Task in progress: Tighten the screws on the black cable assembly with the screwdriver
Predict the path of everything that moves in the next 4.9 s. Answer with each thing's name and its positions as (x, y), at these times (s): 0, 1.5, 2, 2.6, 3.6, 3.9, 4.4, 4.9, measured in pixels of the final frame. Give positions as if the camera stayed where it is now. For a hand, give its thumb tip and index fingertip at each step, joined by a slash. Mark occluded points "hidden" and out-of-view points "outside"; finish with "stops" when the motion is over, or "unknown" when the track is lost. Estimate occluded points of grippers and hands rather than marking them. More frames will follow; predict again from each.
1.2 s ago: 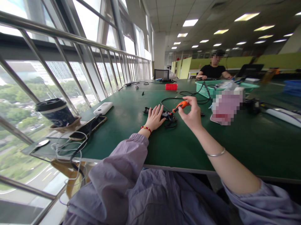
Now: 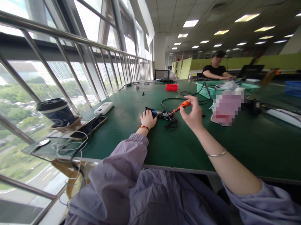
right hand: (181, 108)/(184, 99) (179, 107)/(181, 104) (179, 108)/(180, 106) (181, 108)/(182, 101) (179, 107)/(181, 106) (179, 107)/(181, 104) (178, 107)/(180, 106) (180, 108)/(181, 101)

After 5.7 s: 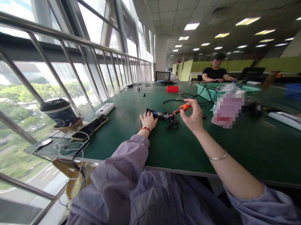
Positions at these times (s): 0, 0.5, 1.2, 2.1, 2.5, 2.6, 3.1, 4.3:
orange-handled screwdriver: (182, 109) (183, 113) (182, 113) (181, 112) (181, 111) (181, 110) (182, 114) (174, 122)
black cable assembly: (161, 116) (161, 116) (161, 115) (161, 115) (162, 115) (162, 115) (161, 116) (110, 114)
left hand: (157, 118)/(153, 113) (157, 118)/(153, 113) (157, 118)/(153, 113) (157, 118)/(153, 113) (158, 118)/(153, 113) (158, 118)/(153, 113) (160, 117)/(161, 108) (113, 116)/(108, 111)
right hand: (181, 110)/(183, 103) (180, 110)/(181, 108) (180, 110)/(181, 108) (179, 112)/(179, 107) (180, 112)/(179, 106) (180, 112)/(179, 106) (178, 111)/(177, 112) (170, 123)/(168, 124)

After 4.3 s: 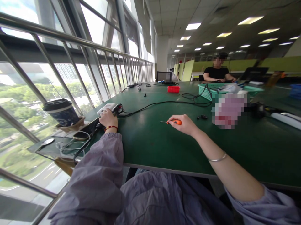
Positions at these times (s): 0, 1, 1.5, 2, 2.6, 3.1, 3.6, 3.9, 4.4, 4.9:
orange-handled screwdriver: (174, 122) (179, 113) (180, 115) (179, 116) (179, 116) (180, 116) (181, 117) (181, 117) (178, 117) (179, 118)
black cable assembly: (111, 114) (138, 110) (165, 118) (167, 118) stops
left hand: (114, 116)/(109, 111) (140, 112)/(141, 108) (167, 119)/(165, 112) unknown
right hand: (170, 123)/(168, 124) (177, 117)/(174, 113) (177, 118)/(176, 115) (178, 124)/(176, 117) (178, 124)/(176, 117) (177, 123)/(177, 116) (177, 123)/(178, 116) (178, 124)/(178, 116) (174, 122)/(176, 117) (175, 120)/(175, 118)

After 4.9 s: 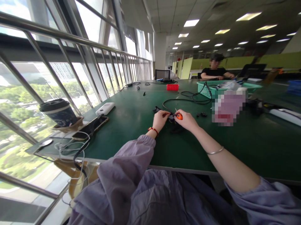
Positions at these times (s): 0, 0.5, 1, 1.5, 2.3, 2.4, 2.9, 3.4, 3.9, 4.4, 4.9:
orange-handled screwdriver: (179, 116) (178, 115) (177, 114) (176, 114) (176, 115) (176, 115) (179, 112) (189, 109) stops
left hand: (168, 114)/(171, 114) (168, 115)/(170, 114) (163, 117)/(168, 115) (166, 127)/(168, 128) (167, 115)/(169, 115) (169, 116)/(170, 116) (168, 118)/(168, 111) stops
right hand: (175, 118)/(175, 116) (176, 120)/(175, 116) (175, 122)/(173, 115) (176, 121)/(173, 114) (177, 122)/(172, 115) (177, 122)/(172, 115) (178, 115)/(176, 111) (191, 102)/(187, 109) (190, 104)/(186, 110) (188, 104)/(185, 108) (187, 104)/(185, 107)

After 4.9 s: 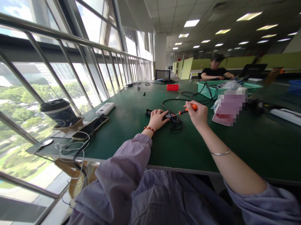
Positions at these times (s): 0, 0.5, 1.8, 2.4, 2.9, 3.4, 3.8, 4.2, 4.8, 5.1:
right hand: (187, 104)/(185, 108) (183, 107)/(183, 106) (181, 109)/(181, 106) (181, 109)/(183, 101) (181, 109)/(182, 102) (180, 108)/(182, 106) (180, 109)/(182, 105) (181, 107)/(183, 105) (183, 108)/(184, 101) (182, 107)/(181, 107)

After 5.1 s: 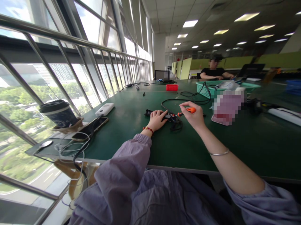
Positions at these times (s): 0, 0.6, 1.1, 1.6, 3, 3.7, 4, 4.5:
right hand: (181, 108)/(180, 107) (182, 107)/(185, 99) (181, 107)/(183, 102) (182, 107)/(182, 105) (181, 107)/(183, 103) (181, 109)/(185, 98) (182, 107)/(183, 104) (182, 108)/(186, 99)

